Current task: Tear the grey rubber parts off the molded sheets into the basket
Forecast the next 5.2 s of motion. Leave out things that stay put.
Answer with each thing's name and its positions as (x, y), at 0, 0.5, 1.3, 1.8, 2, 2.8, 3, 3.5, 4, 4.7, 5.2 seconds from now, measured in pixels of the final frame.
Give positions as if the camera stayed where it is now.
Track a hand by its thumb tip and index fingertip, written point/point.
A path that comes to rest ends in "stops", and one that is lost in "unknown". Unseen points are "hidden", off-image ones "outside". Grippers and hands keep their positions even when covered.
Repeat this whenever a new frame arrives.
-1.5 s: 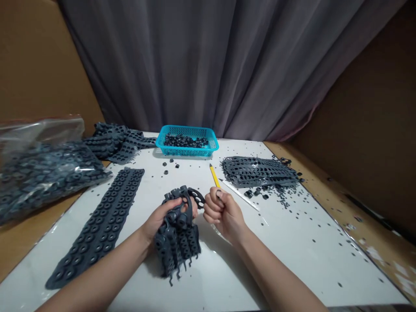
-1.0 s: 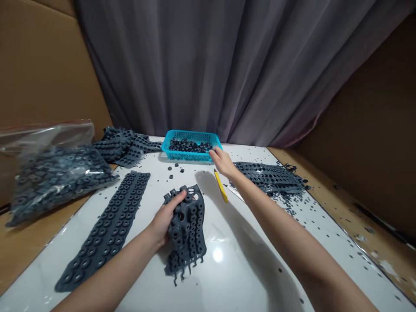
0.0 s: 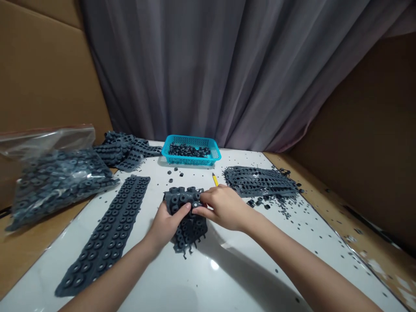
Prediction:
grey molded rubber sheet with frayed end: (187, 217) (180, 228) (183, 218) (186, 221) (184, 236) (182, 207) (182, 207) (189, 231) (180, 228) (176, 217) (180, 230)
left hand: (189, 203)/(188, 198) (193, 205)/(190, 208) (190, 198)/(191, 193) (194, 204)/(194, 201) (193, 205)/(191, 209) (192, 203)/(189, 195) (193, 204)/(191, 197) (189, 195)/(188, 202) unknown
right hand: (193, 210)/(210, 212) (187, 216)/(201, 229) (195, 209)/(200, 213) (194, 214)/(204, 223) (194, 216)/(201, 231) (196, 210)/(204, 215) (198, 211)/(207, 218) (195, 210)/(203, 225) (191, 209)/(196, 222) (187, 217)/(191, 218) (189, 213)/(198, 228)

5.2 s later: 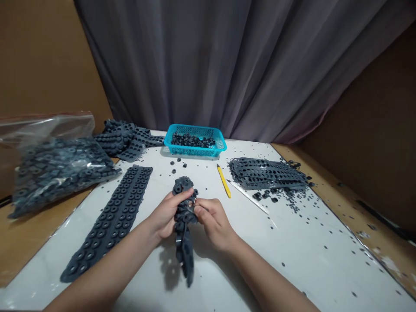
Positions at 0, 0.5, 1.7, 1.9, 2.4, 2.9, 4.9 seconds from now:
grey molded rubber sheet with frayed end: (184, 223) (181, 208) (186, 191) (183, 186) (187, 213) (185, 208) (187, 202)
left hand: (196, 191)/(192, 194) (179, 178)/(180, 184) (187, 186)/(173, 168) (190, 193)/(186, 177) (198, 195)/(198, 194) (192, 187)/(190, 196) (194, 191)/(191, 185)
right hand: (194, 205)/(203, 221) (218, 184)/(220, 200) (200, 153)/(202, 154) (199, 202)/(208, 194) (197, 208)/(208, 220) (215, 199)/(217, 213) (215, 200)/(213, 206)

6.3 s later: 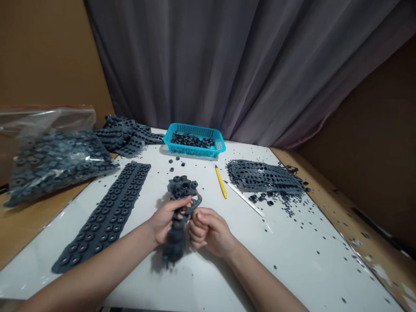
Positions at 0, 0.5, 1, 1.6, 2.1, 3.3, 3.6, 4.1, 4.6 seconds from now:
grey molded rubber sheet with frayed end: (179, 216) (183, 203) (182, 204) (184, 209) (184, 229) (190, 222) (182, 215) (181, 197) (185, 206)
left hand: (194, 199)/(188, 208) (183, 184)/(182, 184) (191, 191)/(190, 190) (193, 198)/(193, 190) (195, 214)/(193, 215) (207, 221)/(209, 228) (191, 213)/(191, 218) (195, 195)/(193, 195) (200, 204)/(199, 206)
right hand: (196, 216)/(205, 228) (213, 211)/(214, 208) (192, 216)/(200, 221) (192, 211)/(200, 222) (192, 249)/(203, 249) (206, 221)/(219, 227) (217, 205)/(223, 218) (215, 198)/(211, 204) (198, 211)/(206, 222)

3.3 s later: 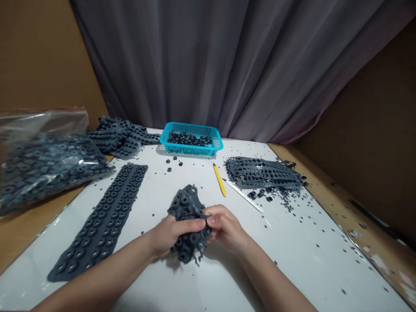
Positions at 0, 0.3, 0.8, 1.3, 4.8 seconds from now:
grey molded rubber sheet with frayed end: (188, 223) (180, 217) (179, 197) (183, 206) (170, 195)
left hand: (205, 221)/(208, 228) (189, 214)/(190, 218) (193, 195)/(191, 195) (198, 204)/(198, 206) (176, 183)/(176, 186)
right hand: (205, 221)/(218, 227) (216, 204)/(222, 217) (213, 197)/(209, 204) (197, 211)/(205, 222) (193, 135)/(196, 128)

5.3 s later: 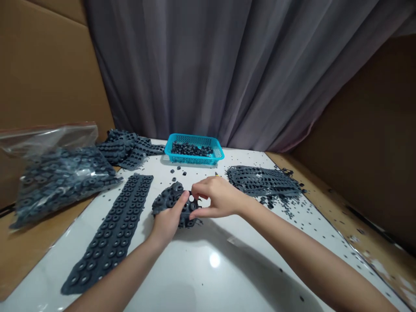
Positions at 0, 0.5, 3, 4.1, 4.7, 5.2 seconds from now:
grey molded rubber sheet with frayed end: (176, 205) (183, 217) (182, 211) (187, 218) (176, 202) (181, 207)
left hand: (185, 197)/(182, 201) (186, 194)/(178, 209) unknown
right hand: (190, 215)/(198, 203) (200, 206)/(205, 222) (193, 225)/(196, 219) (205, 211)/(210, 223) (229, 195)/(222, 217) (221, 203)/(222, 206)

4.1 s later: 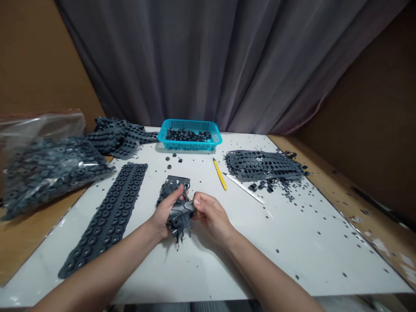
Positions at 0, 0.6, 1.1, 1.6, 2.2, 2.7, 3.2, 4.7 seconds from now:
grey molded rubber sheet with frayed end: (177, 205) (167, 189) (172, 194) (177, 198) (174, 201) (178, 200) (179, 209) (181, 209)
right hand: (195, 197)/(202, 209) (221, 180)/(215, 203) (214, 189)/(215, 191) (192, 199)/(198, 209) (206, 186)/(211, 200) (199, 194)/(202, 201) (193, 204)/(201, 217) (197, 194)/(197, 202)

